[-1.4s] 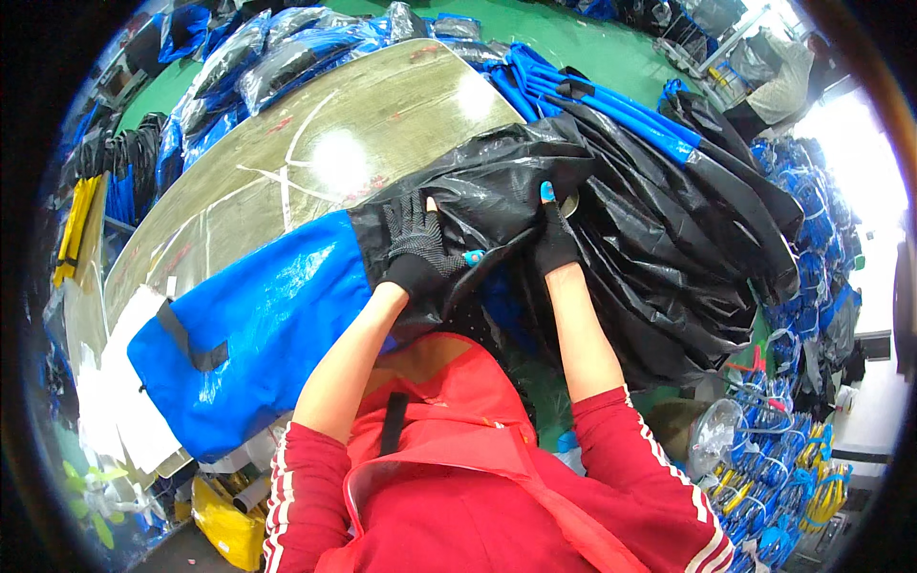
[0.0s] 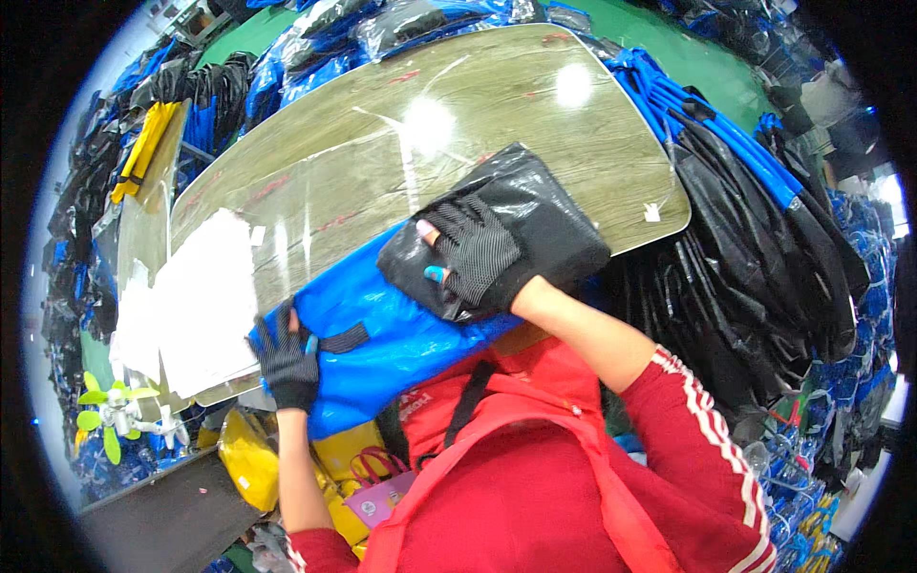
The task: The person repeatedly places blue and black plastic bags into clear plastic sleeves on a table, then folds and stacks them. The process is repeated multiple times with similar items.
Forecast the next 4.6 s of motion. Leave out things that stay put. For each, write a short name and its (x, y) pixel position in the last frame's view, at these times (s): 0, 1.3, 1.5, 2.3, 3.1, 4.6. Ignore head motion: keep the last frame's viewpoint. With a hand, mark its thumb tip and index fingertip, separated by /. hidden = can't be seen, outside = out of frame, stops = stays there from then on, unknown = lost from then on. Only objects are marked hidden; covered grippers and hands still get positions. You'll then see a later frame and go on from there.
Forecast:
blue and black plastic bag: (430, 294) (533, 238) (525, 244) (547, 215) (571, 265) (467, 330)
clear plastic sleeve: hidden (369, 192) (369, 192) (326, 229) (365, 242) (424, 185)
left hand: (313, 338)/(291, 305) (570, 198)/(584, 186) (530, 207)/(547, 173) (421, 226)/(397, 194) (426, 255)/(419, 252) (368, 274)/(343, 261)
right hand: (424, 269)/(418, 221) (556, 299)/(557, 242) (547, 304)/(561, 247) (611, 239)/(598, 230) (637, 246)/(625, 242) (509, 231)/(518, 227)

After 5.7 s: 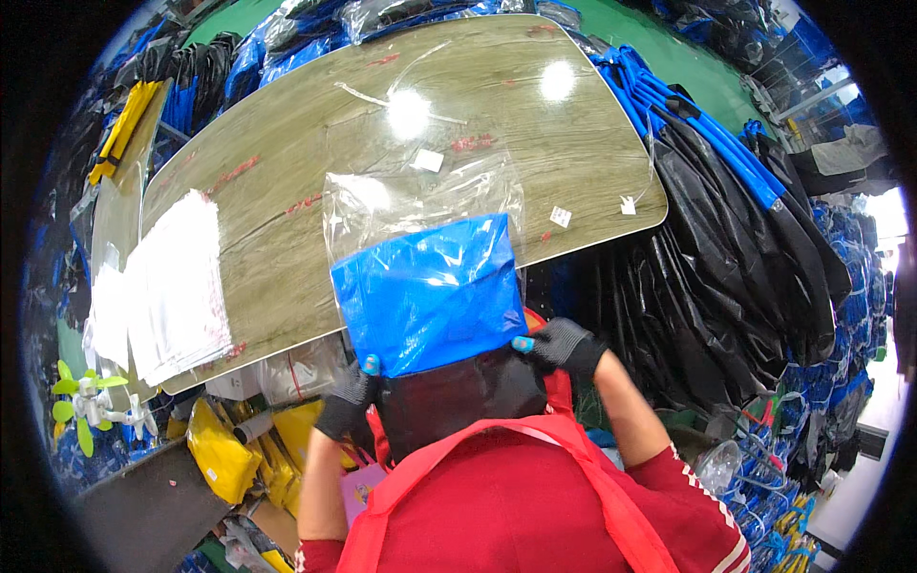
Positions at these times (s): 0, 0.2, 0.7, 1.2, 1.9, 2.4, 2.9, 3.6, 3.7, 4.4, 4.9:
blue and black plastic bag: (441, 337) (440, 336) (459, 337) (451, 329) (448, 176) (437, 201) (394, 171) (449, 125) (450, 135) (418, 129) (408, 192)
clear plastic sleeve: (423, 229) (423, 216) (453, 295) (437, 258) (392, 144) (415, 199) (355, 161) (428, 117) (439, 131) (420, 117) (390, 123)
left hand: (370, 359)/(368, 350) (330, 294)/(342, 285) (421, 406)/(399, 374) (403, 352)/(376, 314) (350, 287)/(349, 261) (408, 348)/(398, 282) (577, 354)/(545, 188) (470, 278)/(440, 209) (461, 277)/(423, 200) (195, 155)/(224, 126) (96, 181)/(128, 148)
right hand: (515, 342)/(529, 354) (525, 256)/(521, 254) (520, 390)/(522, 371) (497, 335)/(494, 297) (597, 237)/(579, 198) (565, 258)/(574, 179) (522, 228)/(539, 193) (559, 153)/(567, 117) (542, 175)/(559, 127) (598, 41)/(589, 32) (683, 5)/outside

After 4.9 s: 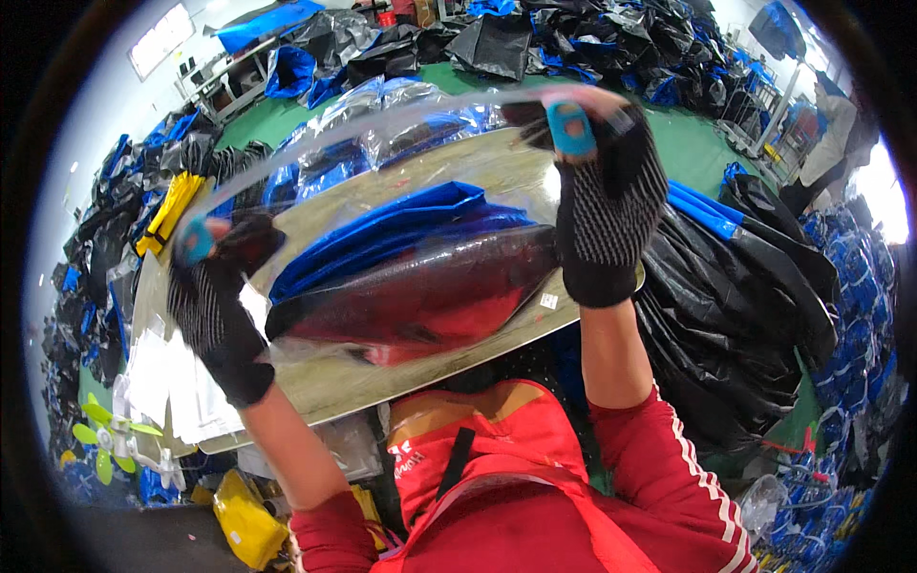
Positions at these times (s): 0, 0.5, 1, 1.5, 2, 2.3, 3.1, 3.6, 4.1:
blue and black plastic bag: (413, 272) (445, 376) (462, 388) (462, 386) (460, 387) (452, 383) (438, 404) (395, 102) (409, 134)
clear plastic sleeve: (401, 236) (439, 352) (452, 359) (454, 360) (454, 368) (448, 366) (435, 396) (395, 102) (409, 134)
blue and black plastic bag: hidden hidden hidden hidden hidden hidden (746, 240) (716, 218) (621, 303)
left hand: (211, 242)/(230, 229) (350, 304)/(373, 302) (369, 311)/(370, 319) (348, 289)/(360, 282) (331, 296)/(347, 295) (323, 307)/(337, 300) (377, 380)/(371, 368) (372, 188)/(401, 186) (442, 241)/(432, 247)
right hand: (535, 129)/(539, 107) (488, 238)/(484, 242) (482, 262)/(483, 270) (369, 286)/(368, 277) (602, 105)/(594, 110) (488, 231)/(474, 238) (630, 201)/(629, 192) (703, 263)/(705, 251) (653, 427)/(655, 395)

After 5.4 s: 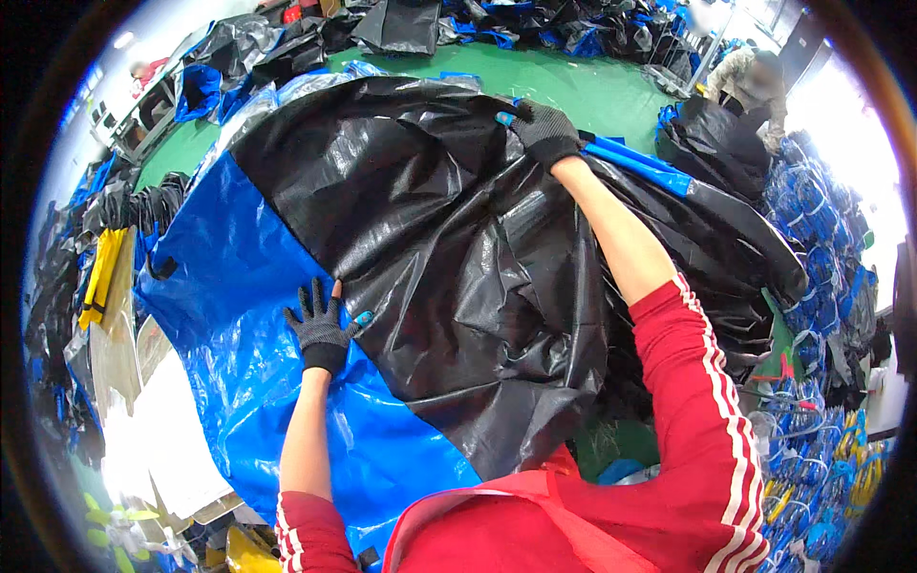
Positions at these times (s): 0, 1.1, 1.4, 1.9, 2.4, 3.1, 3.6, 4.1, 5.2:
blue and black plastic bag: (387, 286) (386, 305) (377, 311) (364, 328) (376, 331) (404, 333) (400, 318) (423, 318) (407, 372)
left hand: (363, 319)/(338, 283) (486, 269)/(458, 220) (480, 273)/(457, 241) (382, 300)/(362, 269) (398, 357)/(377, 328) (413, 405)/(405, 354) (475, 336)/(476, 284) (479, 320)/(485, 286) (263, 530)/(257, 518)
right hand: (514, 118)/(520, 113) (489, 197)/(480, 163) (416, 205)/(420, 187) (393, 218)/(373, 174) (495, 338)/(467, 325) (533, 375)/(525, 355) (501, 279)/(494, 243) (543, 361)/(534, 346) (483, 245)/(488, 242)

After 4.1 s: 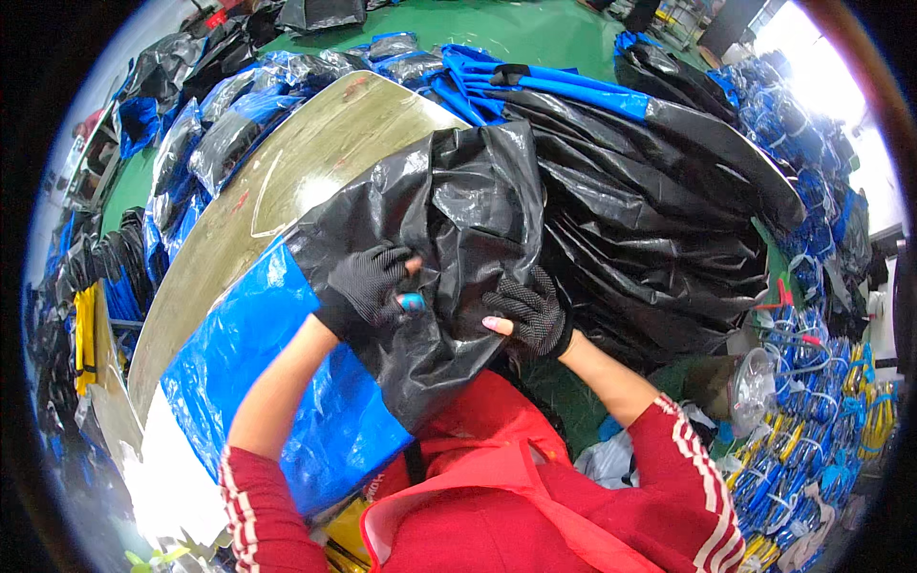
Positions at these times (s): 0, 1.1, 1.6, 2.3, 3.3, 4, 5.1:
blue and black plastic bag: (365, 308) (353, 370) (350, 346) (356, 322) (301, 357) (344, 366) (386, 306)
left hand: (418, 302)/(423, 261) (269, 545)/(262, 534) (233, 471)/(215, 474) (428, 313)/(378, 253) (440, 288)/(403, 245) (304, 413)/(275, 379) (424, 245)/(411, 239)
right hand: (498, 335)/(482, 322) (420, 213)/(427, 207) (417, 213)/(425, 196) (413, 285)/(392, 253) (395, 328)/(372, 301) (356, 349)/(332, 297) (368, 397)/(356, 385)

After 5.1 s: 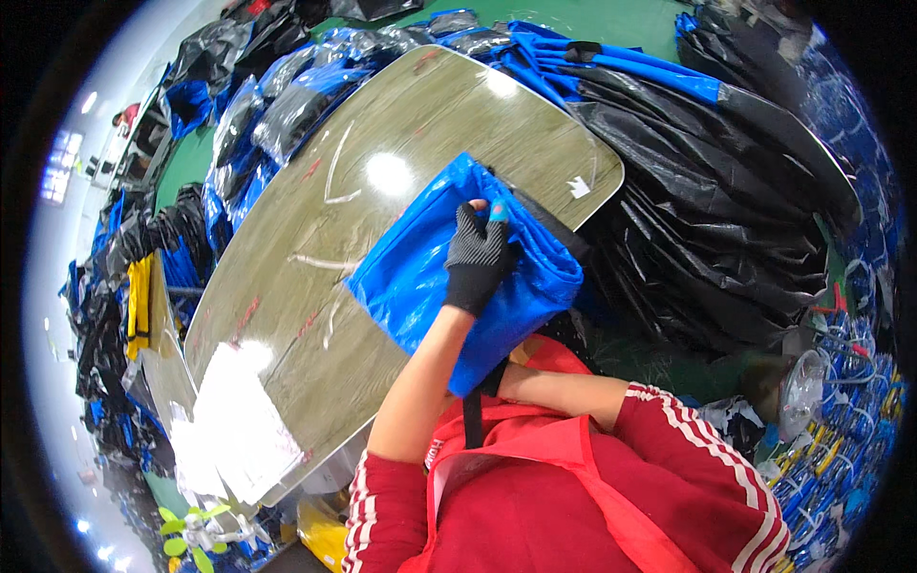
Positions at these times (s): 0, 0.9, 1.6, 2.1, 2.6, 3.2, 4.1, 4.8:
blue and black plastic bag: (466, 272) (507, 328) (519, 273) (535, 271) (511, 275) (536, 259) (495, 293) (426, 401)
clear plastic sleeve: hidden hidden hidden hidden hidden (254, 417) (325, 330) (330, 312)
thin white backing strips: (330, 198) (330, 198) (321, 226) hidden hidden hidden hidden hidden
left hand: (509, 214)/(494, 207) (367, 357)/(409, 291) (355, 242)/(349, 238) (436, 476)/(437, 468) (439, 354)/(434, 351) (252, 412)/(250, 416) (367, 339)/(363, 341) (372, 384)/(362, 372)
right hand: (440, 362)/(428, 350) (575, 256)/(560, 241) (580, 265)/(575, 266) (603, 253)/(589, 259) (579, 277)/(571, 262) (600, 252)/(589, 248) (534, 253)/(530, 243) (415, 276)/(424, 277)

